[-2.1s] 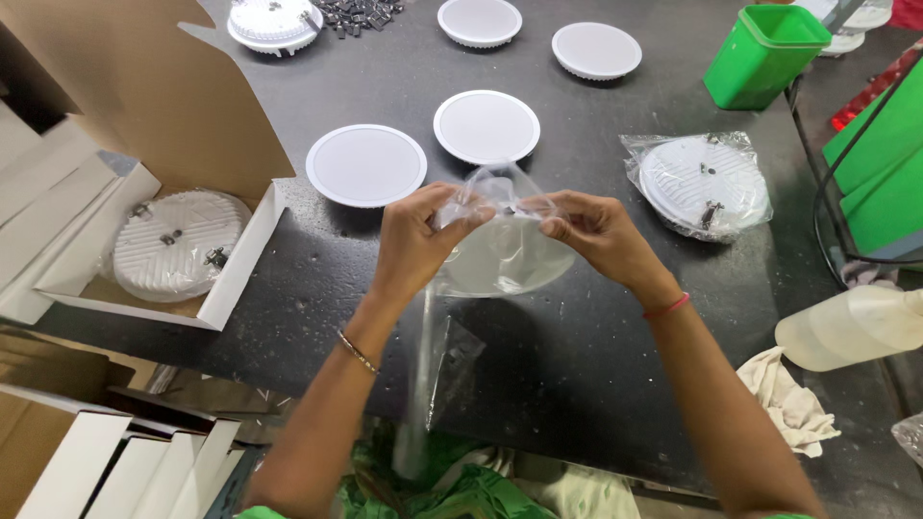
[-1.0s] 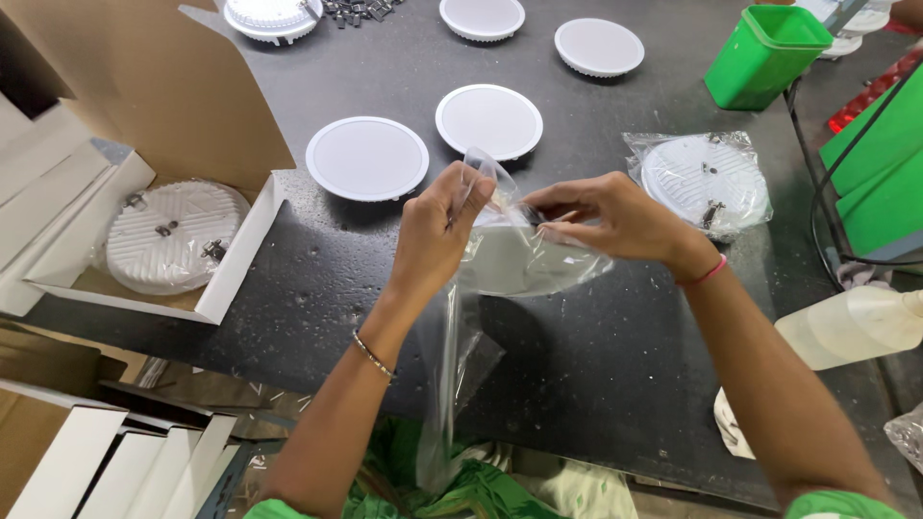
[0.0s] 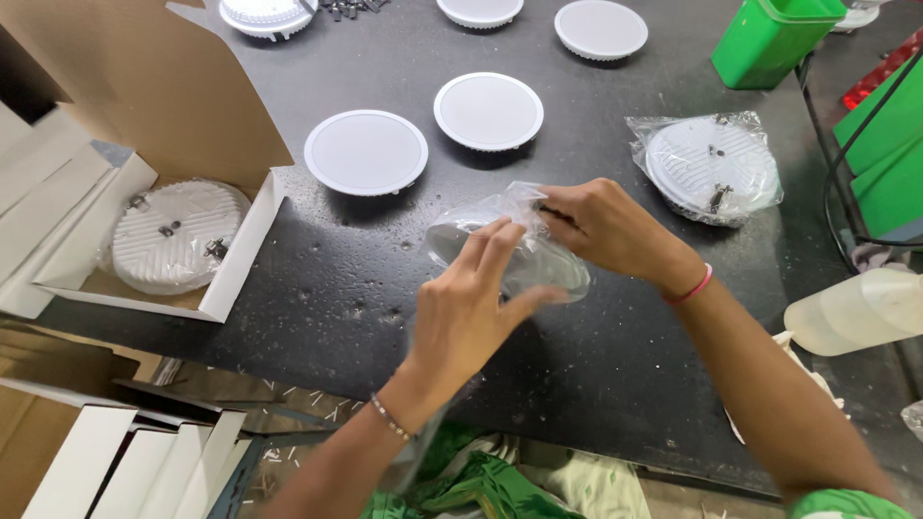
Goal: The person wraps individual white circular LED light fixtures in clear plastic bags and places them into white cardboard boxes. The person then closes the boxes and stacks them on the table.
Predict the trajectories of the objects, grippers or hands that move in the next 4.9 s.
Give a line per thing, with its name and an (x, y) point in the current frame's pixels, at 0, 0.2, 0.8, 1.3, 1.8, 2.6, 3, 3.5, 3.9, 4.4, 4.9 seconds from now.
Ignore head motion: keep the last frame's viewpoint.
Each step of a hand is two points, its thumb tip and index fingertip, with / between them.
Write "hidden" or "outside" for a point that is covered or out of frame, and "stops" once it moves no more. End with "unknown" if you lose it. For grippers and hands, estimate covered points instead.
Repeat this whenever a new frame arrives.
white round LED light in clear bag: (512, 257) (521, 262) (527, 261) (550, 243) (695, 272) stops
clear plastic bag: (421, 418) (457, 391) (380, 314) (449, 365) (440, 345) (442, 319) (454, 327) (485, 329) (469, 339) (470, 351) (447, 366)
left hand: (552, 295)/(519, 230) (522, 233)/(500, 217) (497, 263)/(514, 240) (485, 219)/(513, 184) (317, 182)/(346, 146) (368, 260)/(353, 213) (420, 235)/(407, 226) (426, 260)/(419, 252) (418, 242)/(427, 245) (421, 230)/(434, 249) (452, 242)/(481, 216)
right hand: (542, 218)/(544, 208) (541, 233)/(537, 216) (532, 235)/(527, 218) (568, 242)/(575, 204) (787, 276)/(804, 281) (537, 278)/(531, 276) (470, 244)/(499, 195) (496, 227)/(498, 220) (509, 233)/(499, 232) (583, 240)/(571, 287) (504, 350)/(476, 348)

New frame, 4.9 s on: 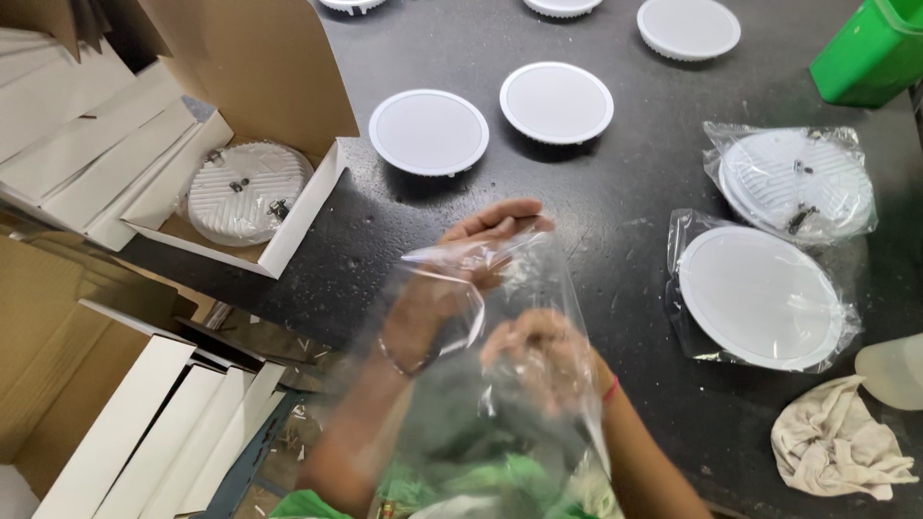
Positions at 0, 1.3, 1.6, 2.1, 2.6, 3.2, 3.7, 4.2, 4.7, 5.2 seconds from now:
white round LED light fixture: (428, 131) (428, 131) (428, 131) (428, 131) (428, 131) (428, 129) (450, 108) (587, 302) (504, 297) (506, 273)
clear plastic bag: (483, 353) (504, 304) (479, 263) (421, 262) (397, 261) (389, 258) (399, 261) (397, 249) (471, 253) (489, 254)
left hand: (504, 230)/(536, 208) (565, 385)/(576, 391) (565, 455)/(572, 445) (358, 219)/(346, 227) (514, 323)/(484, 235) (452, 286)/(454, 245) (466, 267)/(462, 237) (489, 260)/(476, 230) (560, 303)/(549, 264) (573, 320)/(578, 276)
right hand: (542, 346)/(514, 339) (497, 281)/(520, 216) (473, 285)/(515, 192) (481, 336)/(482, 223) (494, 313)/(489, 227) (434, 185)/(429, 152) (491, 107)/(489, 105) (660, 257)/(645, 259) (586, 286)/(572, 280) (569, 310)/(556, 295)

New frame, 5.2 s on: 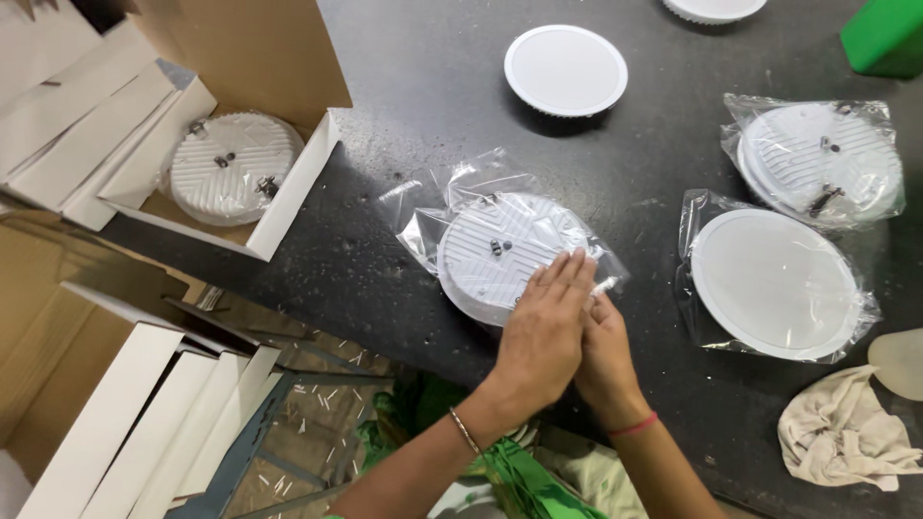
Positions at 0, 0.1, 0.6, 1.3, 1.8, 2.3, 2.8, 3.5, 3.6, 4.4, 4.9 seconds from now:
white round LED light fixture: (509, 257) (512, 250) (501, 249) (501, 226) (509, 222) (506, 218) (515, 241) (510, 246) (514, 247) (512, 232) (532, 216)
clear plastic bag: (490, 235) (505, 241) (508, 266) (505, 234) (526, 194) (506, 197) (516, 226) (510, 234) (514, 236) (512, 226) (532, 210)
left hand: (578, 307)/(585, 261) (590, 319)/(598, 273) (460, 350)/(473, 246) (521, 280)/(518, 276) (462, 173)/(455, 172) (480, 160)/(461, 159) (506, 195)/(500, 185) (522, 223)/(514, 214) (513, 226)/(491, 185) (481, 237)/(501, 216) (519, 199)/(512, 127)
right hand: (573, 294)/(560, 278) (587, 284)/(567, 270) (568, 267)/(561, 250) (559, 264)/(551, 244) (595, 194)/(573, 186) (539, 189)/(522, 166) (531, 244)/(544, 223) (532, 229)/(525, 196) (528, 234)/(524, 203) (519, 200)/(518, 185) (534, 190)/(547, 162)

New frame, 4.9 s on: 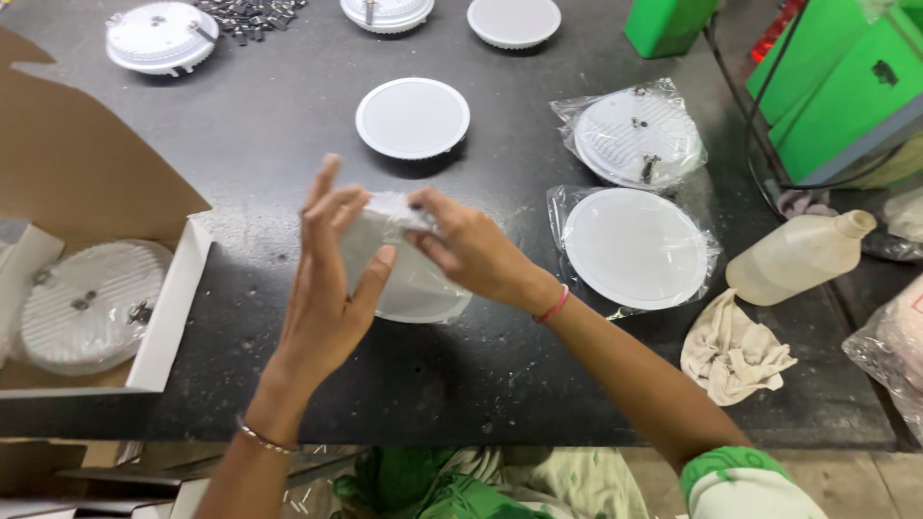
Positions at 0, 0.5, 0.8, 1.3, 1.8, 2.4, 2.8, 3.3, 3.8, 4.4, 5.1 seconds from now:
white round LED light fixture: (404, 262) (510, 182) (540, 154) (627, 243) (642, 238) stops
white round LED light fixture: (412, 118) (412, 118) (412, 118) (412, 118) (412, 118) (409, 148) (420, 285) (412, 291) stops
clear plastic bag: (404, 257) (504, 185) (536, 154) (627, 243) (636, 239) stops
red-printed packet of plastic bags: (897, 346) (897, 346) (897, 346) (897, 346) (897, 346) (897, 346) (897, 346) (897, 346) (897, 346) outside outside
left hand: (389, 251)/(357, 191) (388, 286)/(362, 246) (411, 239)/(470, 252) (586, 209)/(574, 189) (494, 156)/(479, 156) (388, 176)/(360, 163) (377, 336)/(349, 309) (338, 353)/(291, 323) (480, 351)/(472, 326) (523, 383)/(527, 359) (569, 406)/(579, 395)
right hand: (408, 235)/(413, 206) (538, 129)/(539, 129) (615, 135)/(620, 111) (703, 294)/(691, 267) (734, 316)/(733, 297) (753, 377)/(745, 365) (738, 357)/(728, 357) (760, 366)/(745, 363) (885, 445)/(889, 414) outside (889, 364)/(916, 345)

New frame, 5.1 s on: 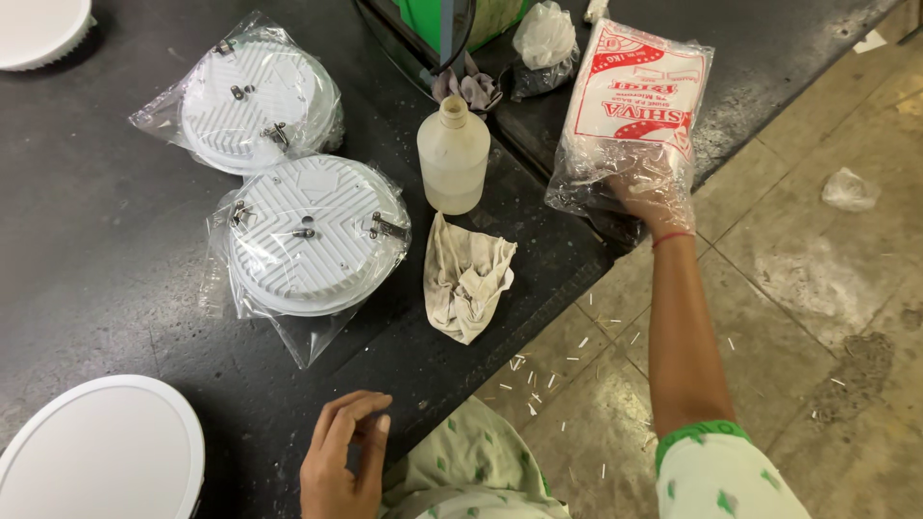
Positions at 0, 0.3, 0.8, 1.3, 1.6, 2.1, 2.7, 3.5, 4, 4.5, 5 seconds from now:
clear plastic bag: hidden hidden hidden hidden hidden (630, 212) (674, 350) (302, 496) outside outside outside
left hand: (380, 419)/(383, 401) (420, 399)/(424, 384) (592, 235)/(613, 189) (600, 214)/(618, 185) (599, 215)/(614, 176) (608, 225)/(618, 189) (570, 236)/(595, 211) outside outside outside outside
right hand: (606, 171)/(613, 144) (622, 175)/(622, 158) (619, 167)/(625, 148) (622, 171)/(631, 155) (631, 177)/(649, 157) (629, 235)/(630, 230) (799, 275)/(792, 280) (416, 329)/(392, 312) outside outside outside

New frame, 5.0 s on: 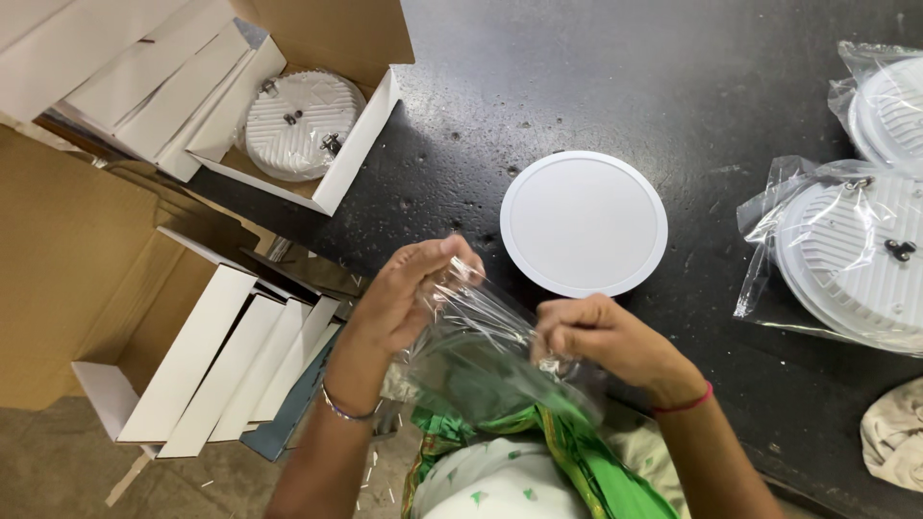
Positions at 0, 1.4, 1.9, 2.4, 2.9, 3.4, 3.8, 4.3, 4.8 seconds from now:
white round LED light fixture: (584, 223) (584, 223) (584, 223) (584, 223) (584, 223) (584, 223) (584, 223) (604, 190) (714, 305)
clear plastic bag: (490, 353) (480, 350) (468, 377) (578, 199) (524, 230) (439, 200) (421, 198) (455, 207) (471, 201)
left hand: (448, 240)/(456, 267) (499, 261)/(509, 269) (540, 278)/(557, 276) (593, 371)/(588, 392) (403, 210)/(395, 176) (501, 335)/(404, 209) (445, 231)/(449, 211) (454, 218)/(470, 218) (498, 239)/(552, 187)
right hand: (543, 344)/(537, 361) (560, 255)/(526, 267) (496, 430)/(431, 369) (507, 193)/(578, 94) (448, 270)/(469, 127) (454, 243)/(447, 145) (485, 303)/(470, 278) (635, 242)/(632, 219) (855, 322)/(830, 301)

